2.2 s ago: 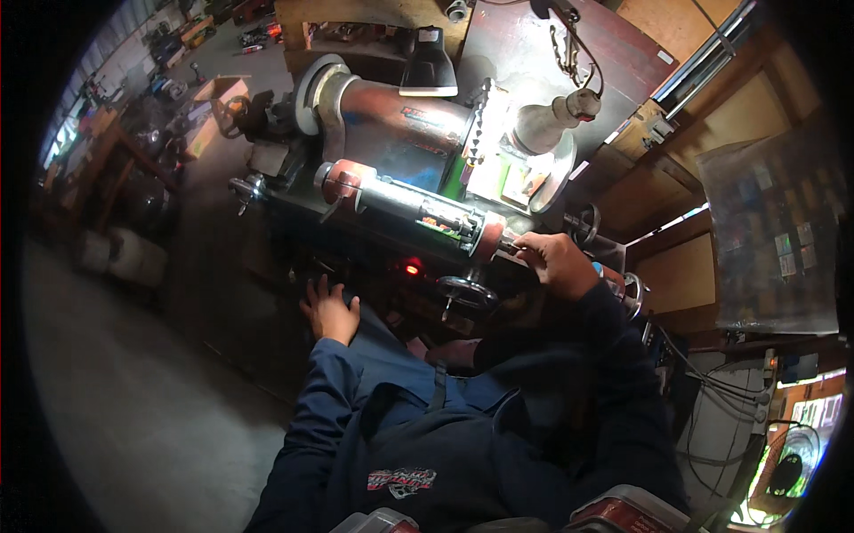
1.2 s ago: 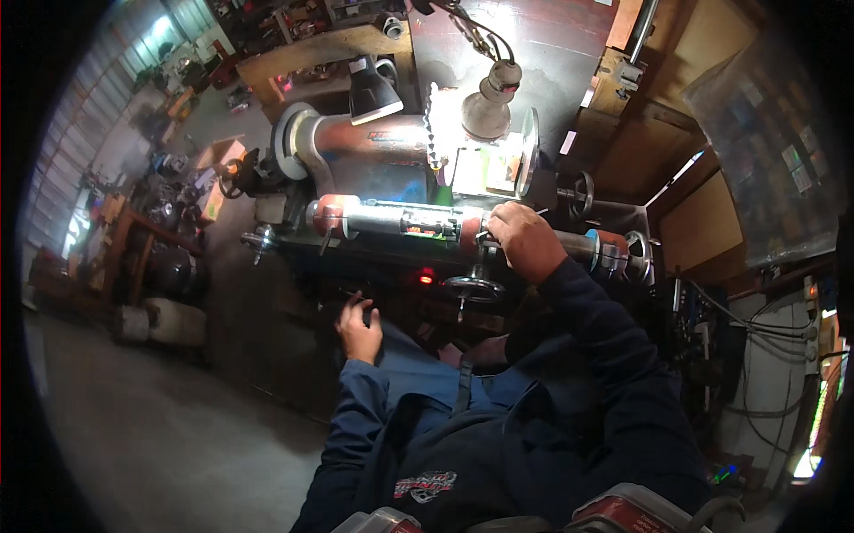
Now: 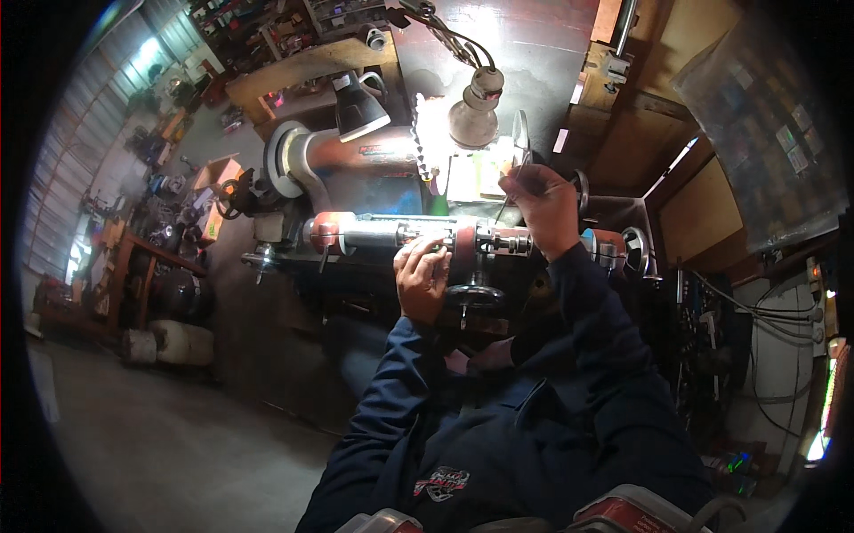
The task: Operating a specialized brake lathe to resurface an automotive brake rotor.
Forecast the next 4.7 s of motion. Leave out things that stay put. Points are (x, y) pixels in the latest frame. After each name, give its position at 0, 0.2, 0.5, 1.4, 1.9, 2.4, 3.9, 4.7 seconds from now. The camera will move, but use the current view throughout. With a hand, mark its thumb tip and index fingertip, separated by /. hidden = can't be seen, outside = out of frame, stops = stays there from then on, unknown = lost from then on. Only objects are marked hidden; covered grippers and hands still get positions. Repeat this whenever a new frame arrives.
thin metal hex key: (506, 201) (493, 209) (491, 211) (609, 196) hidden hidden hidden hidden
left hand: (447, 256)/(443, 255) (448, 256)/(443, 252) (447, 256)/(442, 252) (448, 260)/(442, 258) (397, 224)/(391, 211) (324, 301)/(302, 294) (290, 252)/(295, 249) (294, 207)/(313, 196)
right hand: (503, 182)/(507, 179) (487, 188)/(494, 185) (486, 192)/(493, 188) (626, 197)/(630, 191) (651, 337)/(655, 328) (688, 419)/(699, 419) (336, 245)/(339, 237) (307, 221)/(328, 219)

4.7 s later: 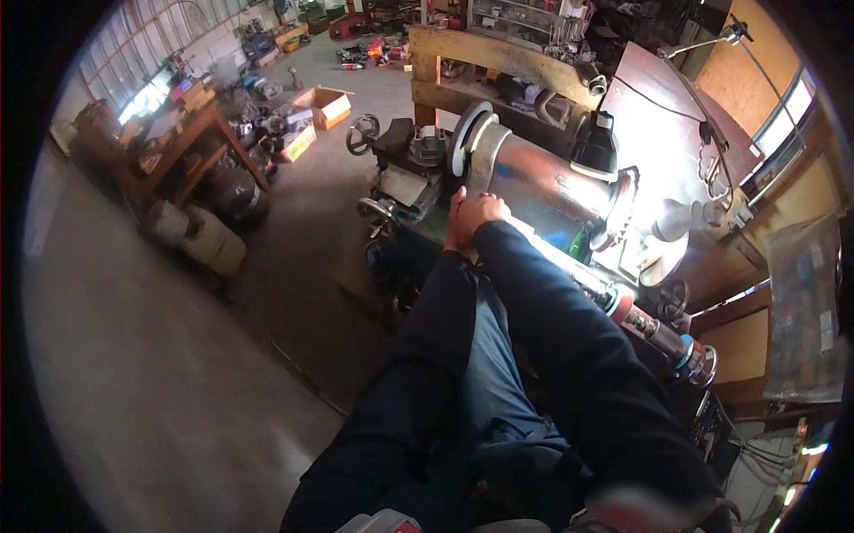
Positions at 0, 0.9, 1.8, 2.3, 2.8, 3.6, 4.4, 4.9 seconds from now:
left hand: (461, 182)/(474, 180) (464, 182)/(477, 213) (470, 192)/(477, 201) (490, 207)/(483, 223) (489, 202)/(492, 220) (485, 209)/(481, 215) (475, 203)/(473, 210) (508, 168)/(504, 170)
right hand: (455, 200)/(471, 208) (595, 299)/(612, 281) (581, 296)/(592, 288) (588, 301)/(595, 289) (590, 300)/(599, 290) (589, 299)/(597, 293) (587, 295)/(593, 286) (678, 277)/(690, 264)

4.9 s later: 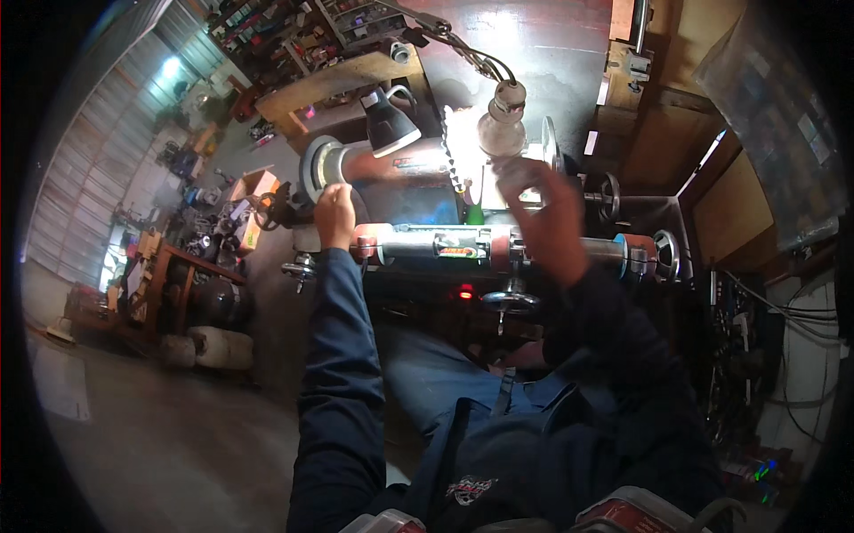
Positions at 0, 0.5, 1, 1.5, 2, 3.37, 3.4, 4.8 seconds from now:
left hand: (346, 189)/(349, 190) (359, 208)/(355, 208) (348, 213)/(343, 208) (321, 210)/(318, 212) (315, 215)/(314, 217) (363, 351)/(364, 364) (363, 352)/(360, 368) (414, 340)/(401, 341)
right hand: (500, 190)/(510, 166) (811, 296)/(816, 299) unknown

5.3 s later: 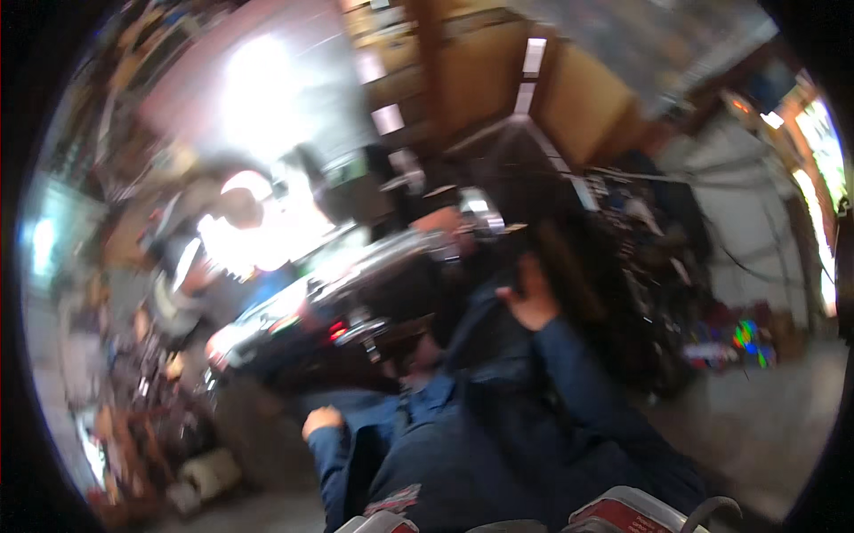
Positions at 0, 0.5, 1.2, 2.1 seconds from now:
left hand: (332, 409)/(330, 419) (330, 338)/(323, 322) (339, 289)/(329, 247) (456, 328)/(470, 302)
right hand: (502, 290)/(527, 257) (485, 283)/(510, 247) (497, 296)/(526, 263) (485, 309)/(483, 289)

